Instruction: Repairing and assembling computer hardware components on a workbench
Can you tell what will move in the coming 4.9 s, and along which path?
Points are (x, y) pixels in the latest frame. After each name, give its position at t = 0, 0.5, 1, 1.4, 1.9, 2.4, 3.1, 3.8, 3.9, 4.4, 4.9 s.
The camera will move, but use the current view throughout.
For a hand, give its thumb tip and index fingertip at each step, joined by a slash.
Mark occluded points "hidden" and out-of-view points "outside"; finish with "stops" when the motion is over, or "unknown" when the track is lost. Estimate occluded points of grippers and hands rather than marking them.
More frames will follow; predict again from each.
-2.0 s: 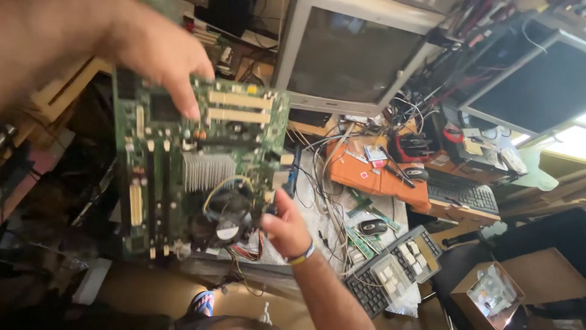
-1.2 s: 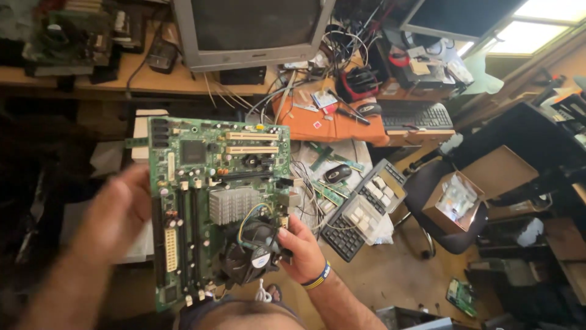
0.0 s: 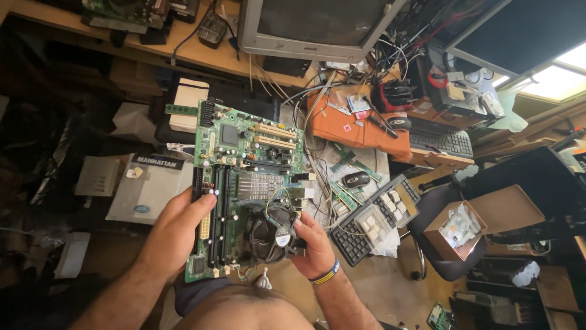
green motherboard with CPU fan: (249, 191) (248, 191) (242, 187) (237, 183) (231, 182) (235, 177) (230, 183) (232, 192) stops
left hand: (211, 197)/(223, 187) (219, 207)/(227, 200) (198, 216)/(206, 198) (196, 209)/(204, 195) (166, 184)/(183, 188) (175, 172)/(198, 166) (177, 219)/(184, 206) (189, 228)/(195, 213) (187, 225)/(192, 206) (180, 221)/(181, 204) (183, 220)/(179, 203)
right hand: (292, 223)/(281, 212) (297, 223)/(284, 211) (303, 233)/(291, 209) (299, 225)/(287, 207) (320, 199)/(294, 194) (315, 182)/(296, 189) (296, 228)/(298, 222) (299, 241)/(318, 230) (298, 238)/(316, 230) (297, 234)/(316, 228) (293, 239)/(309, 226)

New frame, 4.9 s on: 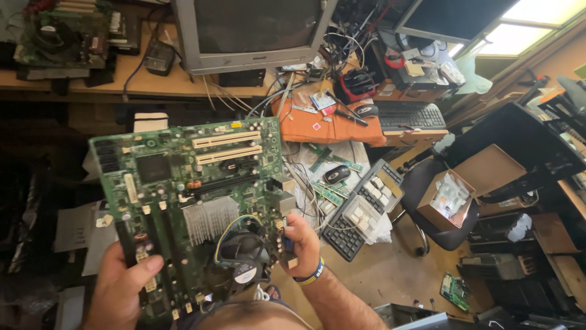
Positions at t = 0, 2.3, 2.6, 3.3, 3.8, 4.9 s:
green motherboard with CPU fan: (200, 220) hidden (188, 263) (209, 246) (201, 245) (217, 235)
silver coin cell battery: hidden hidden hidden (311, 138) (252, 188) hidden
right hand: (273, 251)/(287, 234) (323, 127)/(321, 122) (322, 119)/(324, 117) (313, 140)/(314, 136) (256, 190)/(261, 184) (234, 178)/(226, 189)

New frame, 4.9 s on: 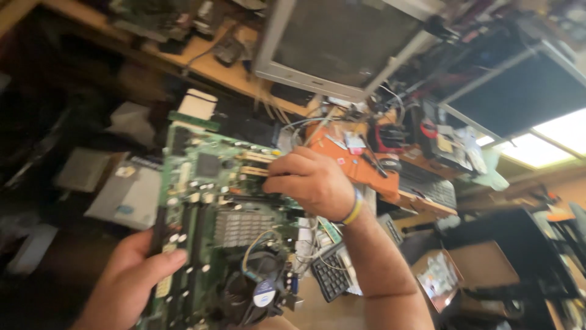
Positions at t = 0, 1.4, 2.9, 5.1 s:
green motherboard with CPU fan: (231, 227) (214, 212) (180, 195) hidden
left hand: (183, 252)/(199, 239) (176, 233)/(179, 237) (137, 226)/(139, 225) unknown
right hand: (284, 179)/(266, 187) (255, 173)/(254, 139) (279, 153)/(290, 113) (347, 232)/(348, 223)

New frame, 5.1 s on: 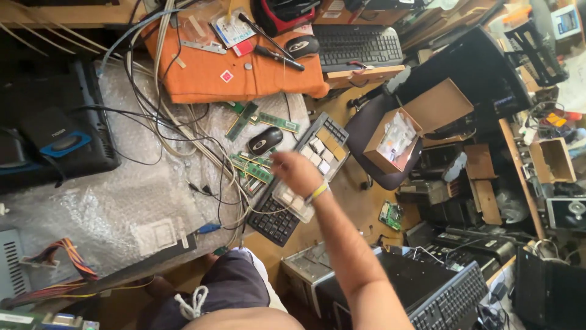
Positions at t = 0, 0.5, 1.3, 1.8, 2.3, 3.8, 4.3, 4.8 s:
green motherboard with CPU fan: hidden hidden (15, 329) outside outside outside outside outside
green RAM stick: (256, 165) (256, 165) (271, 177) (282, 186) outside outside outside outside
right hand: (271, 169)/(269, 157) (282, 153)/(278, 149) (271, 165)/(278, 162) (303, 199)/(303, 195) outside outside outside outside

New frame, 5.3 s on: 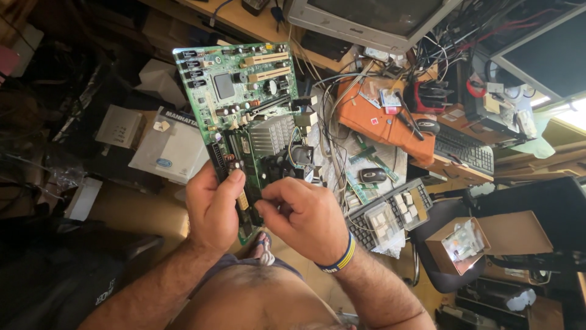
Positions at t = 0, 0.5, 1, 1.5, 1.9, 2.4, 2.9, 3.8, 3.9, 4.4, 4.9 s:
green motherboard with CPU fan: (256, 140) (259, 142) (261, 144) (264, 145) (266, 146) (266, 145) (265, 143) (262, 141) (262, 143) (273, 150) (270, 159)
silver coin cell battery: (272, 87) (277, 88) (281, 89) (283, 89) (285, 90) (284, 91) (286, 92) (281, 93) (280, 95) (298, 106) (287, 120)
green RAM stick: (250, 176) (252, 177) (258, 180) (260, 180) (262, 180) (261, 180) (260, 182) (255, 175) (256, 177) (264, 187) (260, 189)
left hand: (241, 167)/(243, 175) (240, 168)/(246, 174) (247, 171)/(251, 178) (246, 175)/(252, 182) (246, 175)/(254, 181) (248, 176)/(253, 183) (249, 173)/(254, 179) (245, 170)/(251, 177) (245, 171)/(253, 174) (251, 184)/(254, 191) (250, 183)/(244, 199)
right hand: (263, 203)/(265, 194) (263, 206)/(260, 165) (270, 209)/(266, 166) (273, 208)/(267, 167) (276, 208)/(268, 168) (276, 209)/(269, 169) (272, 207)/(269, 166) (266, 207)/(264, 163) (266, 207)/(266, 163) (266, 233)/(268, 145) (264, 239)/(258, 152)

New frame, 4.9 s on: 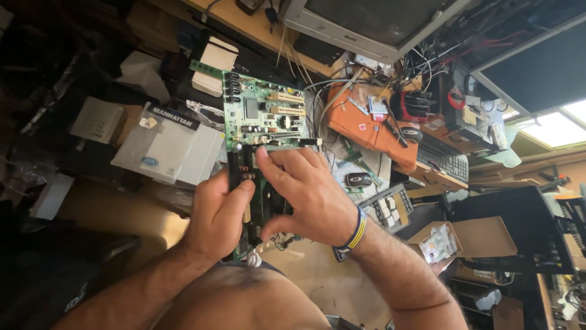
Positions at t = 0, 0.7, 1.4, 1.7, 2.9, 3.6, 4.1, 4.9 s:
green motherboard with CPU fan: (267, 160) (259, 150) (171, 196) (229, 211) (299, 201) (275, 186) (277, 184) (271, 175)
silver coin cell battery: (287, 122) (274, 113) (190, 159) (263, 174) (318, 182) (290, 165) (290, 167) (283, 163)
green RAM stick: (258, 191) (251, 187) (138, 228) (212, 233) (280, 202) (254, 187) hidden hidden
multicolored power supply cable bundle: hidden hidden (277, 156) (272, 160) (254, 176) (249, 178) (252, 189) (234, 180)
left hand: (247, 184)/(240, 200) (242, 182)/(247, 186) (190, 226)/(189, 220) (194, 241)/(194, 224) (252, 209)/(243, 187) (236, 202)/(235, 203) (242, 217)/(239, 211) (237, 196)/(229, 200)
right hand: (261, 241)/(257, 152) (248, 232)/(254, 152) (251, 243)/(236, 197) (299, 223)/(298, 199) (326, 209)/(326, 213) (299, 190)/(301, 187) (301, 192)/(313, 197) (241, 193)/(245, 179)

